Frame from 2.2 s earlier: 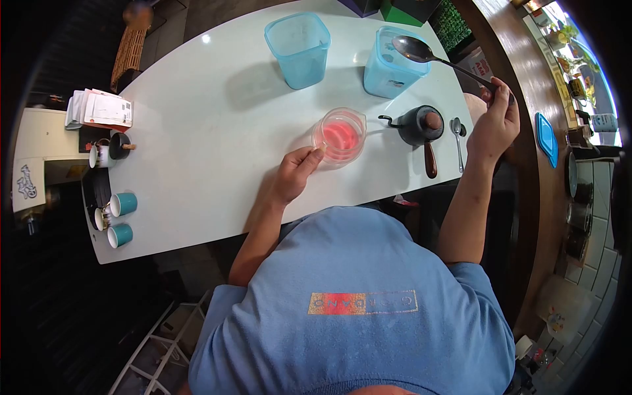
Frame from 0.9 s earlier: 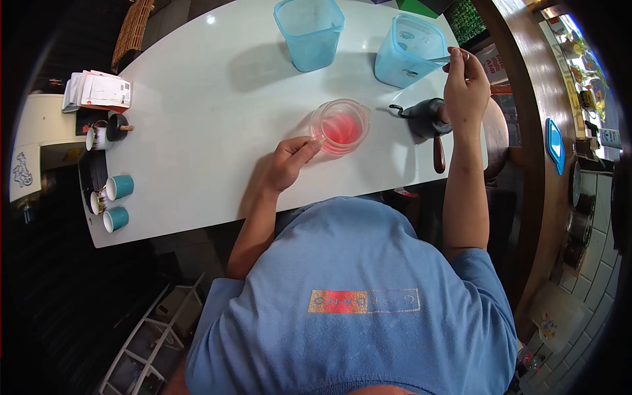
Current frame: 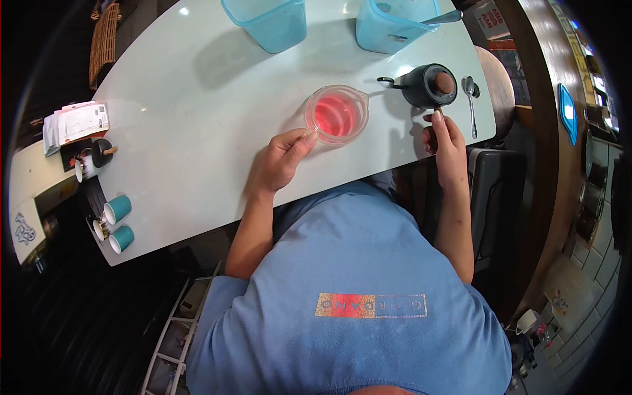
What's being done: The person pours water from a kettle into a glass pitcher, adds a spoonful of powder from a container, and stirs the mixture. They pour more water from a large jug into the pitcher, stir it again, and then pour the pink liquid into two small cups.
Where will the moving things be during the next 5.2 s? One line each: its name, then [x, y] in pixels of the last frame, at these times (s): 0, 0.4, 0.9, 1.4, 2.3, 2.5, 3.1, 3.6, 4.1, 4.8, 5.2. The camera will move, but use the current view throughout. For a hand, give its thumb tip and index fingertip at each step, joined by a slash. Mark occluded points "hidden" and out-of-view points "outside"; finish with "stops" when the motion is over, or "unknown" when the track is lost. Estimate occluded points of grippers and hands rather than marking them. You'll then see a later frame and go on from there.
small glass pitcher: [332, 114] [336, 115] [337, 113] [337, 113] [336, 113] [337, 113] [336, 116] [335, 115] [335, 116] [335, 131] [350, 186]
black gooseneck kettle: [429, 87] [441, 89] [440, 92] [436, 92] [441, 78] [444, 87] [446, 92] [429, 93] [425, 93] stops
right hand: [437, 111]/[430, 120] [455, 120]/[439, 128] [456, 133]/[440, 133] [454, 135]/[439, 134] [458, 121]/[441, 125] [461, 129]/[445, 132] [460, 121]/[444, 130] [442, 117]/[427, 127] [434, 117]/[419, 125] [464, 126]/[474, 126] [474, 116]/[480, 118]

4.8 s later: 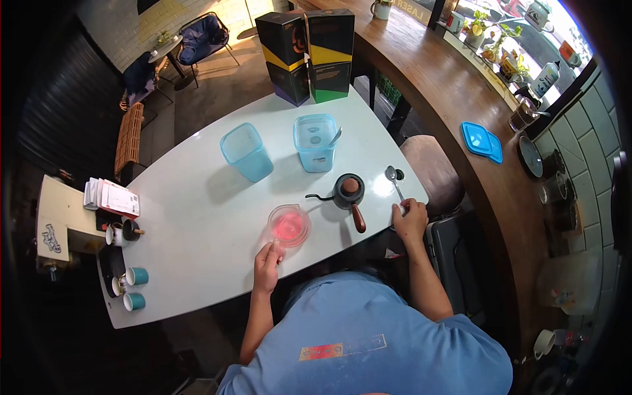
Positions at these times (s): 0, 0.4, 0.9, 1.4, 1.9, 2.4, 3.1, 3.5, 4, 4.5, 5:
small glass pitcher: [288, 226] [300, 259] [298, 298] [291, 310] [279, 334] [277, 349] [271, 356] [269, 359] [272, 358] [278, 353] [263, 350]
small metal spoon: [397, 188] [397, 184] [400, 188] [356, 253] [286, 355] [279, 362] [267, 375] [262, 372] [270, 371] [273, 362] [259, 365]
left hand: [273, 242]/[280, 255] [287, 281]/[298, 290] [291, 320]/[305, 326] [282, 329]/[292, 337] [271, 347]/[279, 354] [270, 360]/[276, 366] [265, 364]/[273, 369] [263, 368]/[272, 366] [266, 367]/[275, 365] [271, 362]/[279, 363] [256, 358]/[264, 364]
right hand: [395, 204]/[404, 202] [402, 194]/[410, 193] [410, 187]/[413, 187] [396, 238]/[378, 239] [298, 348]/[293, 343] [287, 356]/[283, 351] [278, 371]/[271, 366] [276, 369]/[264, 365] [281, 369]/[278, 365] [284, 360]/[279, 354] [272, 363]/[265, 357]

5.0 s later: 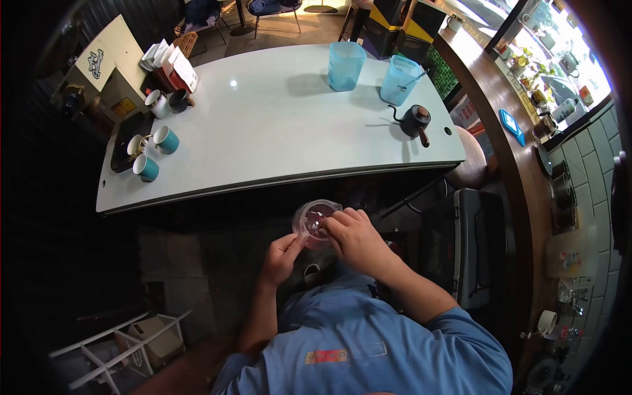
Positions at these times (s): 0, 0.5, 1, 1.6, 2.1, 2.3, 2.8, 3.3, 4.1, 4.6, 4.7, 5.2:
small glass pitcher: [316, 223] [314, 223] [318, 229] [317, 233] [322, 239] [324, 238] [323, 237] [321, 237] [326, 236] [324, 241] stops
small metal spoon: [320, 226] [313, 221] [317, 220] [317, 230] [327, 235] [324, 233] [324, 234] [325, 233] [332, 234] [331, 239] stops
left hand: [303, 233]/[308, 247] [301, 235]/[309, 245] [307, 242]/[316, 244] [304, 247]/[314, 249] [311, 252]/[320, 254] [311, 249]/[318, 256] [309, 248]/[316, 256] [306, 247]/[312, 257] [312, 246]/[317, 260] [312, 251]/[318, 263] stops
right hand: [330, 235]/[325, 224] [319, 229]/[314, 219] [326, 232]/[320, 218] [329, 243]/[322, 230] [334, 242]/[333, 234] [333, 242]/[327, 231] [337, 239]/[332, 227] [339, 245]/[330, 231] [340, 238]/[333, 227] [341, 244]/[334, 235] [338, 245]/[328, 234] [343, 247]/[334, 234]

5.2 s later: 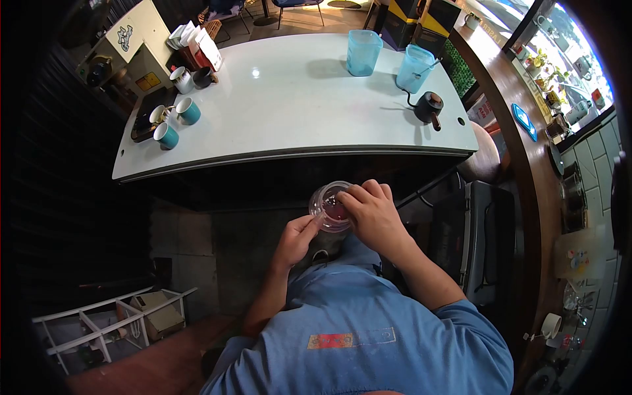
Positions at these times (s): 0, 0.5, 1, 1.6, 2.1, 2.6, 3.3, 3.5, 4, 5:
small glass pitcher: [333, 206] [334, 209] [331, 201] [330, 201] [328, 202] [323, 199] [323, 203] [324, 204] [326, 198] [370, 173]
small metal spoon: [335, 200] [343, 202] [338, 198] [333, 198] [337, 199] [330, 193] [334, 193] [334, 195] [337, 190] [461, 144]
left hand: [318, 215]/[322, 228] [323, 216]/[327, 231] [319, 211]/[326, 222] [317, 210]/[323, 221] [316, 212]/[322, 222] [310, 208]/[317, 218] [311, 209]/[318, 222] [314, 211]/[321, 223] [312, 206]/[315, 223] [354, 180]/[351, 199]
right hand: [349, 209]/[342, 195] [350, 204]/[347, 194] [344, 206]/[339, 195] [342, 207]/[335, 198] [344, 202]/[335, 190] [339, 201]/[331, 191] [338, 200]/[336, 193] [342, 201]/[336, 190] [351, 196]/[344, 188] [469, 156]/[467, 150]

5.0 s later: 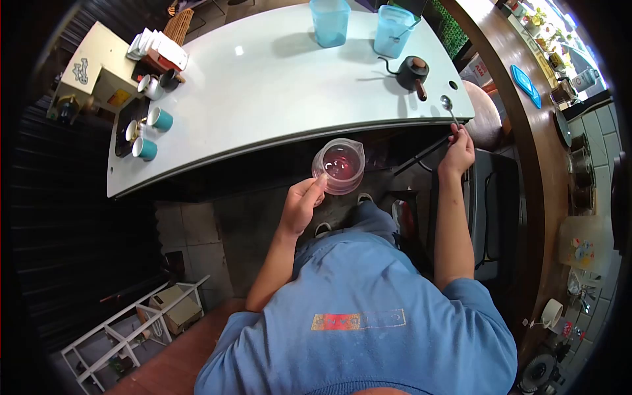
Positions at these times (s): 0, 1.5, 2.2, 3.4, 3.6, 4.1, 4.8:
small glass pitcher: [339, 166] [377, 107] [355, 161] [557, 191] [565, 188] [564, 201] [565, 203]
small metal spoon: [452, 114] [435, 94] stops
large translucent plastic jug with flower print: [585, 242] [585, 242] [585, 242] [584, 243] [583, 241] [596, 236] [598, 228]
left hand: [321, 176]/[321, 197] [354, 114]/[355, 138] [333, 165]/[327, 185] [553, 177]/[541, 188] [562, 172]/[551, 179] [564, 185]/[554, 190] [566, 188]/[555, 193]
right hand: [462, 128]/[459, 122] [449, 108]/[450, 106] [477, 185]/[475, 180] unknown

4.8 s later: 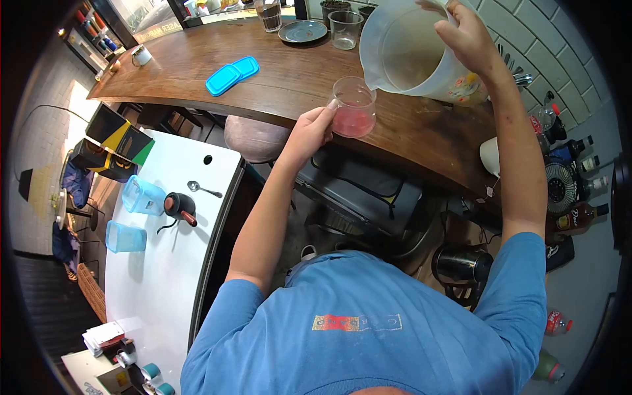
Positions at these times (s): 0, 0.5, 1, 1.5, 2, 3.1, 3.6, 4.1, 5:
left hand: [333, 100]/[331, 122] [332, 91]/[325, 107] [333, 95]/[327, 109] [329, 91]/[326, 107] stops
right hand: [440, 26]/[424, 2] [437, 19]/outside [435, 17]/outside [425, 22]/[419, 5] [425, 25]/[424, 11] [417, 23]/[418, 8] stops

